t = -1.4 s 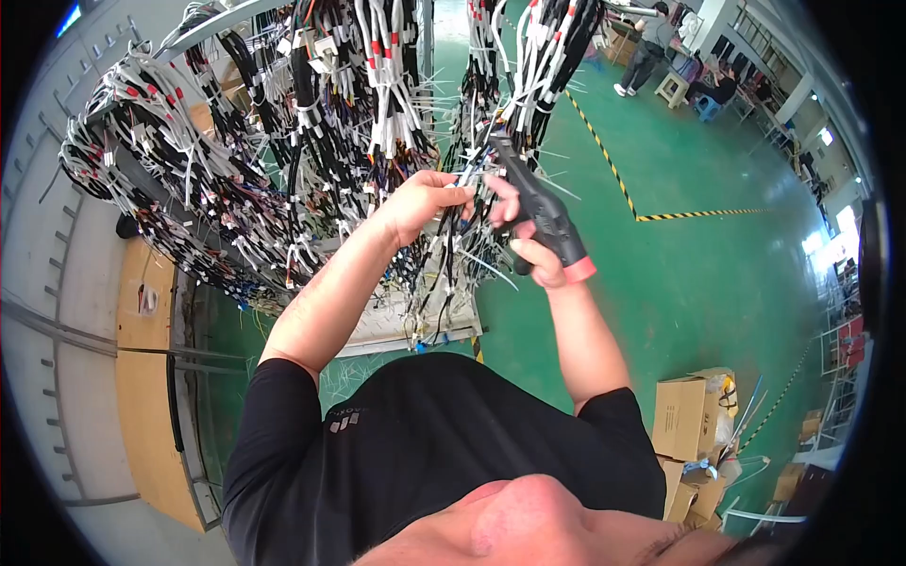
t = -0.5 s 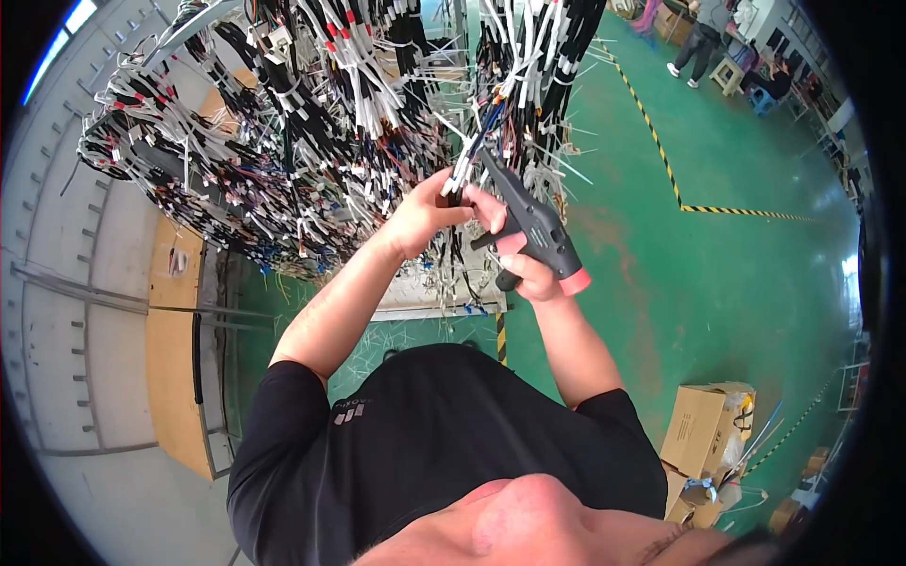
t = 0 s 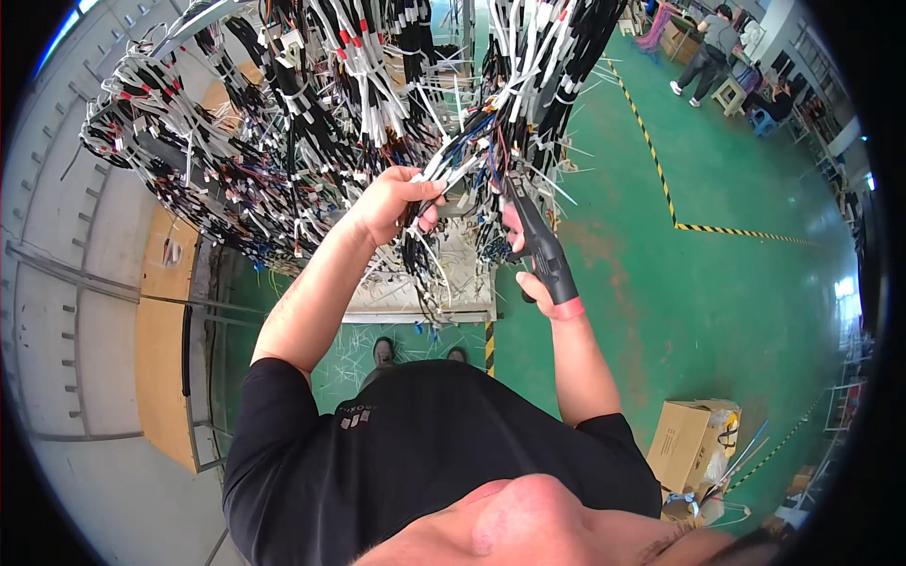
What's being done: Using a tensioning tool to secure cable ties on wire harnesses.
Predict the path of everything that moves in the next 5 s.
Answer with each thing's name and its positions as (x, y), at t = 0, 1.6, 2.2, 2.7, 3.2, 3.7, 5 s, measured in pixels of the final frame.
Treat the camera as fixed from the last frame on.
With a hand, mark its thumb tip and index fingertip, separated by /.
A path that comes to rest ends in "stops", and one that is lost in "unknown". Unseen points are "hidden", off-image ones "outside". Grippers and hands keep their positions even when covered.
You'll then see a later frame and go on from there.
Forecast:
black cable tie gun with red cap: (544, 250) (518, 229) (546, 223) (560, 160) (555, 141) stops
black and white wire harness bundle: (495, 120) (516, 119) (528, 122) (513, 118) stops
left hand: (439, 184)/(437, 193) (479, 181)/(497, 194) (489, 192)/(487, 196) (471, 169)/(482, 172) (483, 177)/(487, 171) (484, 176)/(485, 170) (483, 176)/(478, 178)
right hand: (517, 276)/(516, 246) (495, 261)/(496, 217) (529, 253)/(526, 219) (547, 205)/(530, 169) (551, 184)/(530, 156) (564, 187)/(537, 140) (558, 192)/(532, 150)

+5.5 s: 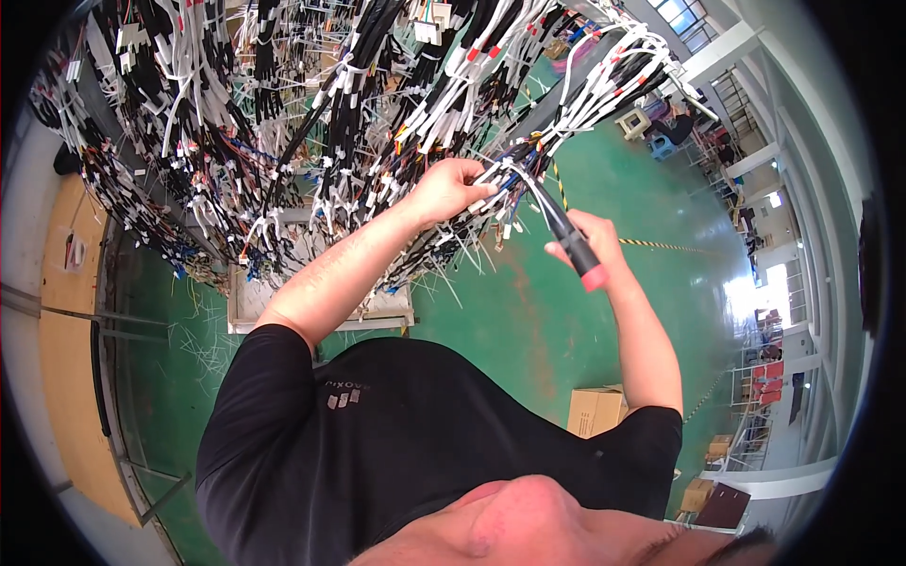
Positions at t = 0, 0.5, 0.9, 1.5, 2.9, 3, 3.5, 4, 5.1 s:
black cable tie gun with red cap: (571, 238) (588, 209) (575, 211) (544, 261) (522, 311) (529, 310) (521, 321) (502, 323) (469, 325)
black and white wire harness bundle: (529, 153) (533, 150) (530, 150) (524, 158) (507, 181) (509, 180) (501, 183) (505, 178) (508, 178)
left hand: (494, 192)/(487, 194) (490, 186)/(493, 170) (489, 183)/(494, 168) (478, 211)/(488, 201) (445, 290)/(436, 282) (444, 292)/(437, 281) (437, 282)/(419, 277) (437, 284)/(423, 279) (445, 279)/(434, 262)
right hand: (547, 249)/(560, 224) (573, 232)/(556, 200) (556, 238)/(542, 205) (528, 265)/(545, 245) (496, 331)/(493, 299) (502, 329)/(502, 297) (506, 340)/(504, 310) (483, 339)/(495, 315) (492, 329)/(493, 309)

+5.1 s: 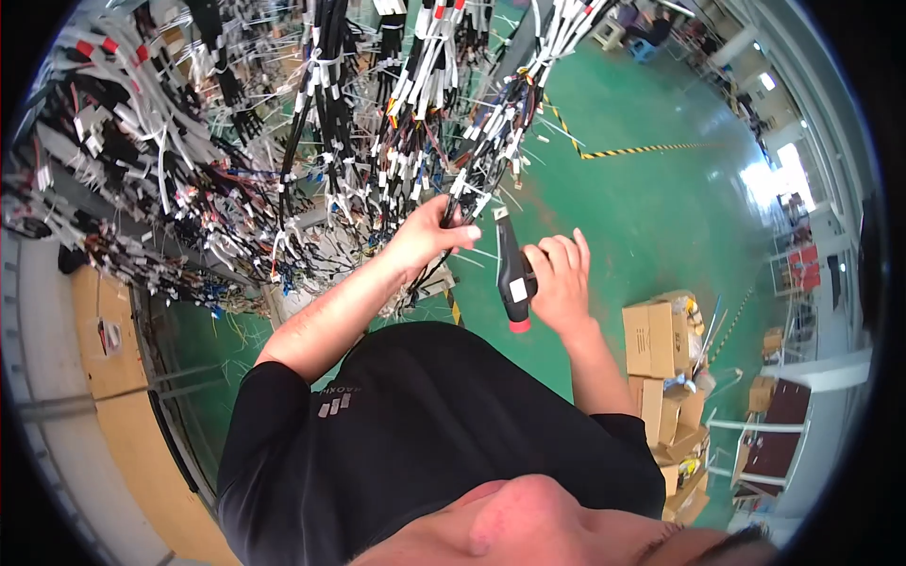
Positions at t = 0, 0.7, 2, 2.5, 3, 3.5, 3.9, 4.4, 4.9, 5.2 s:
black cable tie gun with red cap: (511, 272) (560, 216) (553, 230) (530, 250) (527, 245) (505, 210) (506, 199) (517, 210) (504, 236) (529, 201)
black and white wire harness bundle: (507, 120) (512, 119) (514, 116) (511, 125) (505, 114) (525, 99) (532, 104) (533, 112) (520, 103) (501, 115)
left hand: (476, 234)/(461, 221) (458, 212)/(473, 224) (459, 216)/(451, 215) (460, 206)/(464, 214) (449, 219)/(453, 220) (432, 177)/(434, 218) (441, 177)/(436, 219) (443, 177)/(431, 223) (432, 182)/(440, 208) (441, 204)/(452, 212)
right hand: (534, 270)/(530, 250) (554, 237)/(537, 212) (544, 255)/(527, 224) (531, 249)/(532, 221) (509, 263)/(503, 234) (493, 235)/(477, 200) (495, 225)/(474, 185) (497, 222)/(487, 196) (504, 227)/(504, 208) (521, 248)/(496, 219)

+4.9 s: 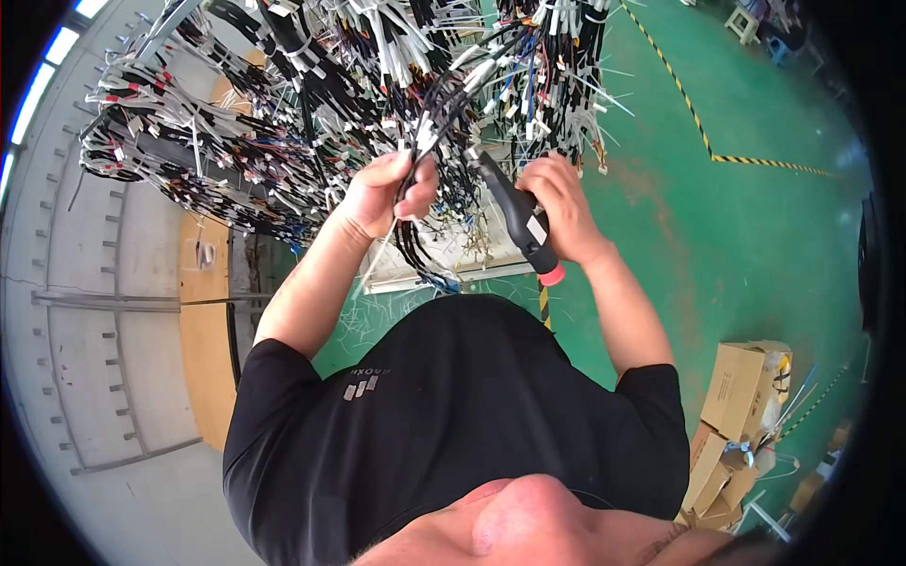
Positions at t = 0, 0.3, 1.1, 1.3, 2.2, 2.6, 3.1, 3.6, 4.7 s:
black cable tie gun with red cap: (522, 219) (522, 179) (530, 266) (547, 269) (537, 284) (540, 284) (544, 276) (518, 290) (526, 296)
black and white wire harness bundle: (517, 59) (518, 77) (514, 87) (525, 90) (520, 95) (517, 93) (523, 94) (531, 97) (518, 97)
left hand: (400, 151)/(417, 178) (439, 175)/(466, 185) (426, 234)/(448, 243) (440, 248)/(454, 241) (448, 252)/(444, 247) (445, 256)/(443, 250) (443, 241)/(440, 239) (476, 255)/(466, 248) (454, 248)/(450, 225)
right hand: (527, 210)/(523, 187) (501, 234)/(480, 196) (522, 283)/(511, 254) (531, 295)/(513, 263) (539, 287)/(525, 270) (527, 289)/(545, 280) (520, 297)/(524, 266) (529, 283)/(518, 260) (519, 301)/(530, 284)

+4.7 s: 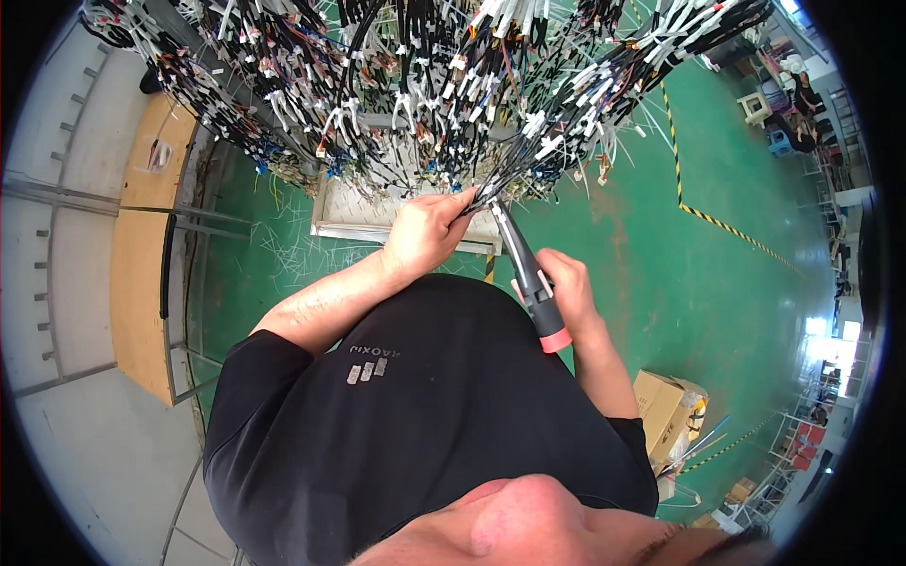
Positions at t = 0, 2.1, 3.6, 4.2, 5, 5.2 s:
black cable tie gun with red cap: (529, 279) (467, 304) (502, 358) (502, 355) (541, 352) (544, 357)
black and white wire harness bundle: (592, 96) (487, 113) (547, 153) (557, 155) (552, 173) (565, 166)
left hand: (473, 211)/(478, 187) (359, 259)/(374, 269) (414, 322)/(412, 326) (418, 331)/(407, 323) (413, 356)/(460, 320) (431, 343)/(472, 325)
right hand: (521, 281)/(537, 268) (451, 325)/(442, 293) (482, 372)/(493, 350) (499, 357)/(507, 337) (508, 367)/(517, 342) (509, 375)/(518, 348)

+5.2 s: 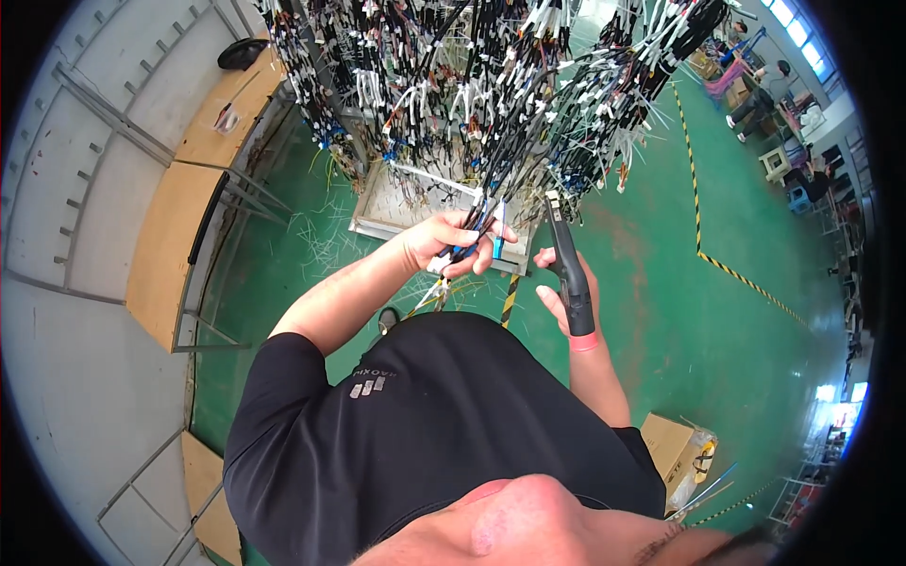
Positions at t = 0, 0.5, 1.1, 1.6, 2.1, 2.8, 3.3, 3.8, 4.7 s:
black cable tie gun with red cap: (571, 270) (541, 275) (520, 262) (520, 267) (527, 278) (556, 269) (549, 270) (539, 271) (528, 275)
black and white wire harness bundle: (580, 99) (592, 116) (586, 107) (580, 111) (576, 119) (580, 124) (582, 121) (580, 113) (555, 113)
left hand: (474, 235)/(508, 236) (439, 206)/(447, 184) (440, 201)/(440, 188) (461, 217)/(452, 208) (462, 217)/(452, 212) (466, 213)/(457, 206) (457, 220)/(476, 197) (460, 219)/(479, 189) (439, 171)/(449, 168)
right hand: (538, 288)/(547, 261) (518, 298)/(520, 271) (493, 287)/(494, 261) (498, 283)/(501, 264) (508, 292)/(524, 277) (532, 292)/(525, 255) (525, 299)/(517, 261) (519, 299)/(510, 261) (508, 285)/(518, 262)

